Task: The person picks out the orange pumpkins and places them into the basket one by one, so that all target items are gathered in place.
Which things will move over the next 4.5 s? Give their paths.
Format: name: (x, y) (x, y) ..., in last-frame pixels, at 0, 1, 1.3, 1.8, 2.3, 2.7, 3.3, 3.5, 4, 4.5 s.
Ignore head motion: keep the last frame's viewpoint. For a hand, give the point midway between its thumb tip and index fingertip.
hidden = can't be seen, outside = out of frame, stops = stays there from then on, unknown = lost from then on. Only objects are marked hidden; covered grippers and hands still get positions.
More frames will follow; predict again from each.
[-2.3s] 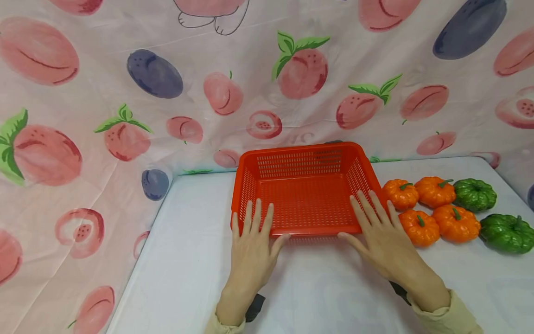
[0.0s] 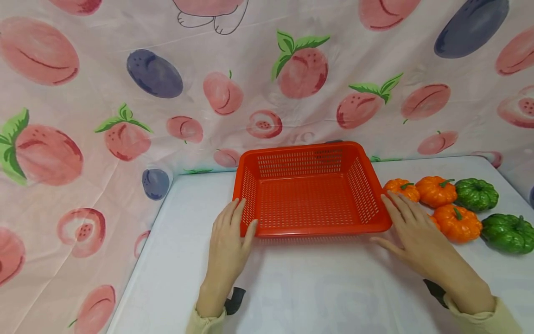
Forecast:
left hand: (252, 210) (244, 206) (243, 205) stops
right hand: (377, 218) (389, 216) (393, 217) (395, 217) (397, 220) (397, 223) (400, 226) stops

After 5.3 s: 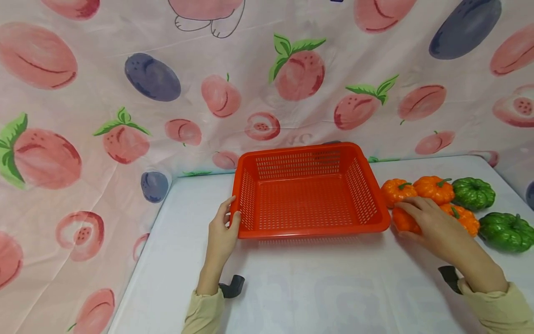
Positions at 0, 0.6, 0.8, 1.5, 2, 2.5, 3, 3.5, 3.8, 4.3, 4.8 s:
small orange pumpkin: (411, 220) (410, 213) (409, 212) (408, 205) (404, 200) (398, 194) (389, 191) (381, 187) (375, 184) (365, 181) (358, 179)
right hand: (397, 219) (397, 213) (397, 212) (396, 207) (392, 202) (388, 195) (379, 192) (369, 188) (363, 184) (355, 182) (349, 180)

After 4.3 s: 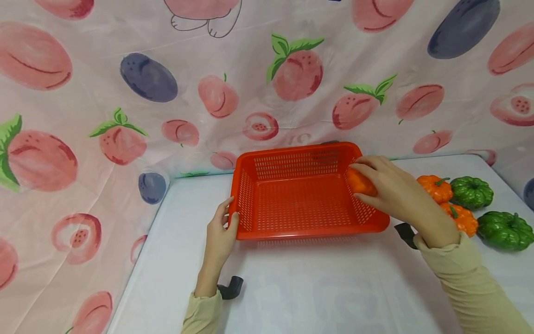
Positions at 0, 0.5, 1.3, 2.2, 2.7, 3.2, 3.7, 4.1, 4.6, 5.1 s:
small orange pumpkin: (364, 181) (357, 179) (349, 177) (340, 175) (336, 173) (333, 173) (332, 173) (329, 175) (329, 176) (331, 181)
right hand: (354, 182) (348, 180) (339, 179) (330, 176) (327, 175) (325, 176) (322, 176) stops

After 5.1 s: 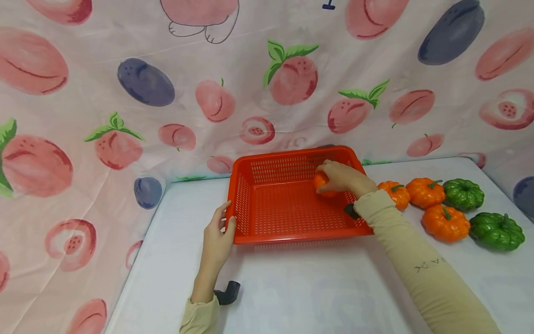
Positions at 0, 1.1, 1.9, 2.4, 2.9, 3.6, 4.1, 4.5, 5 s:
right hand: (317, 182) (317, 179) (322, 175) (328, 175) (336, 172) (347, 174) (353, 175) (360, 176) (366, 177)

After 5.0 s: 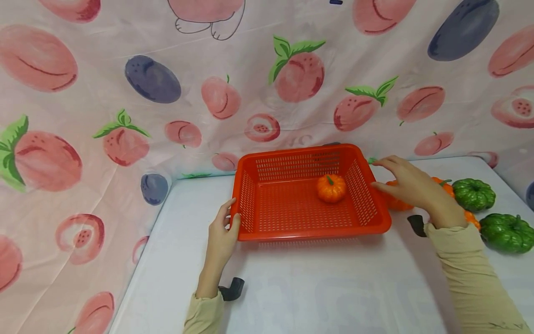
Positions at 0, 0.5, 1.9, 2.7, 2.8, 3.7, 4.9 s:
small orange pumpkin: (399, 196) (399, 196) (399, 196) (397, 195) (397, 195) (398, 195) (393, 182)
right hand: (372, 176) (376, 176) (386, 184) (388, 190) (388, 190) (387, 191) (383, 180)

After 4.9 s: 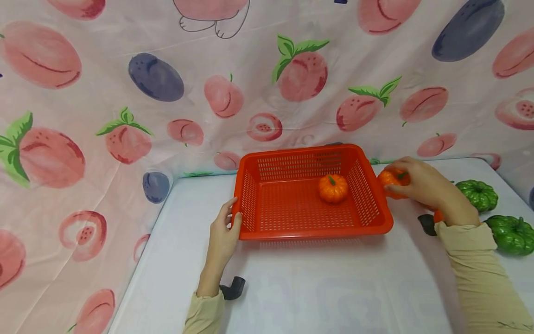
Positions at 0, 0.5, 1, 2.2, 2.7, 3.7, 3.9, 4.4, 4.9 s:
small orange pumpkin: (396, 183) (397, 179) (395, 175) (385, 168) (373, 166) (343, 167) (338, 168) (324, 172) (317, 175)
right hand: (385, 180) (386, 177) (385, 174) (376, 167) (363, 165) (335, 168) (331, 169) (318, 174) (309, 177)

